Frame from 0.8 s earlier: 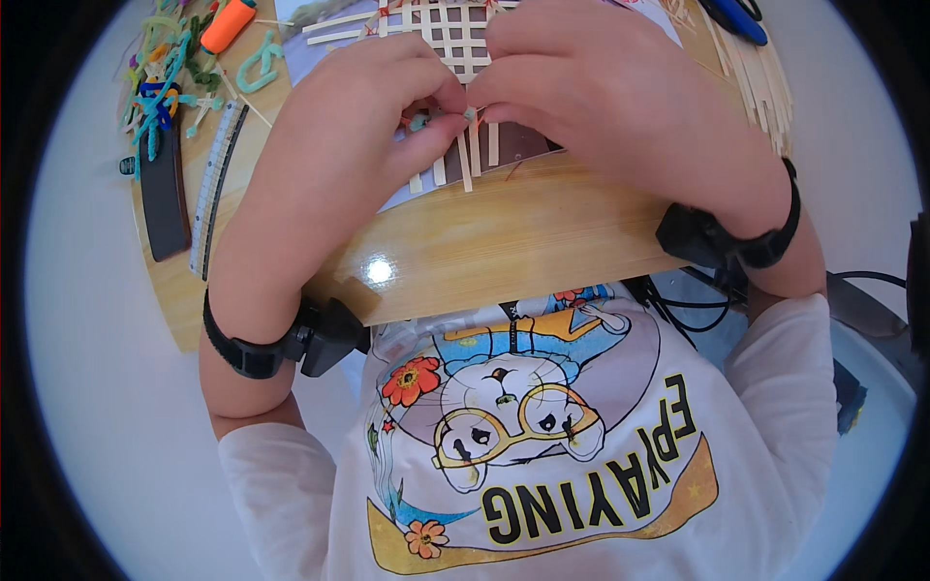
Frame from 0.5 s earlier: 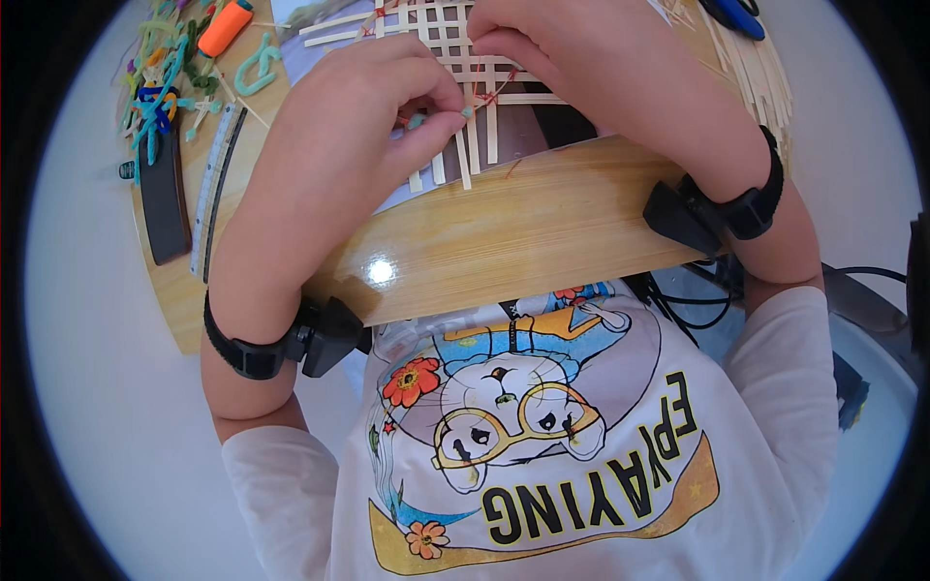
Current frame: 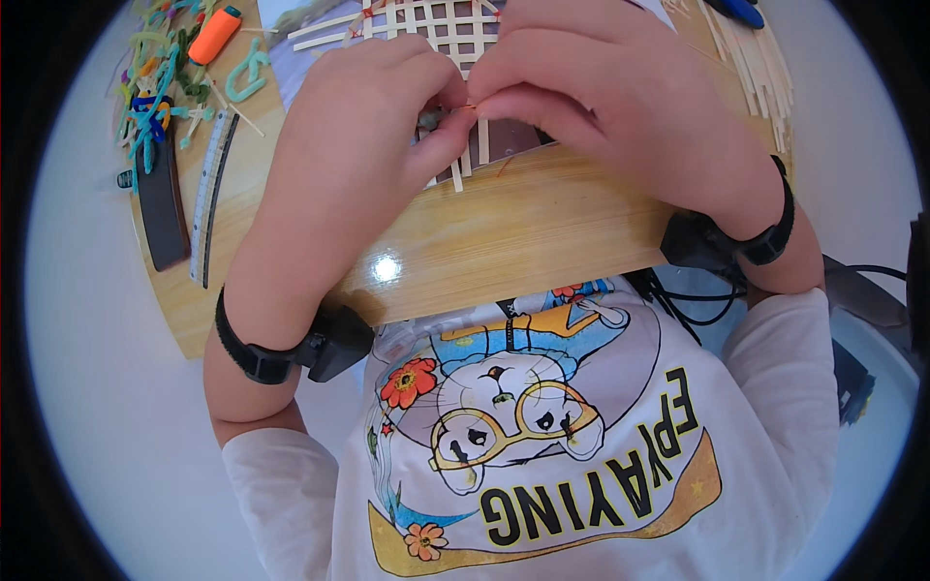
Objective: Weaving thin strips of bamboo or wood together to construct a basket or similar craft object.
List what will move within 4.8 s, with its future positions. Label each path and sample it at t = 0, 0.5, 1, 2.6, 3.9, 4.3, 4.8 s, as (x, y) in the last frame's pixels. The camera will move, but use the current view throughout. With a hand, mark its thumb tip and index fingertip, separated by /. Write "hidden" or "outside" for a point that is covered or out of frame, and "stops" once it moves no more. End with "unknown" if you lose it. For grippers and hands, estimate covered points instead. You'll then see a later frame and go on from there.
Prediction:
woven bamboo lattice with beads: (443, 33) outside outside (448, 10) outside outside (448, 40)
orange thread: (471, 106) hidden hidden (538, 75) (576, 18) (605, 32) outside
left hand: (455, 121)/(440, 107) (390, 35)/(378, 34) (432, 63)/(431, 59) (431, 115)/(458, 98) (390, 90)/(401, 72) (385, 89)/(395, 70) (422, 126)/(434, 103)

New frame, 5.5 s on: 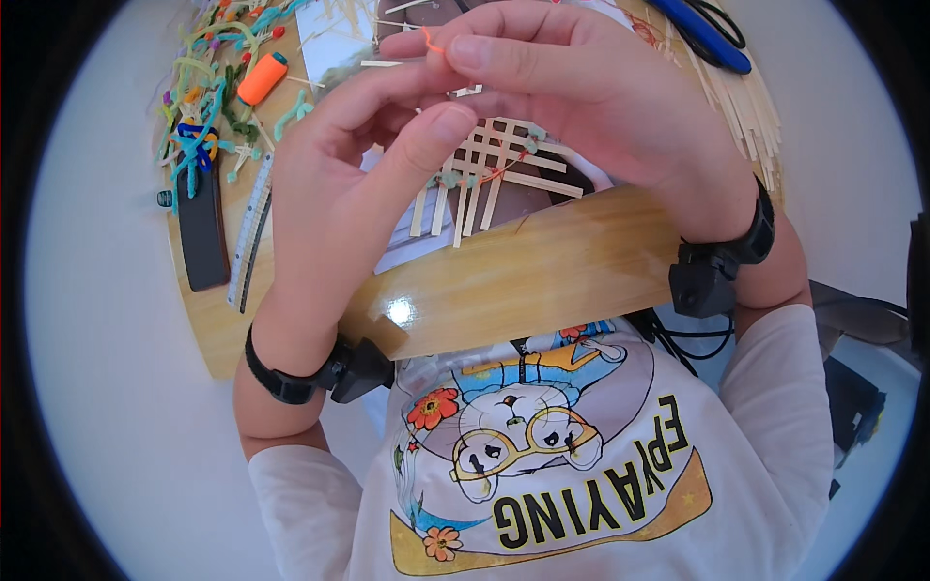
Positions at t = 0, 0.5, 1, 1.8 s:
orange thread: (433, 45) (444, 74) (494, 111) (480, 112)
left hand: (447, 119)/(451, 76) (444, 111)/(447, 99) (452, 184)/(448, 159) (456, 192)/(455, 171)
right hand: (447, 39)/(406, 75) (459, 63)/(435, 80) outside outside

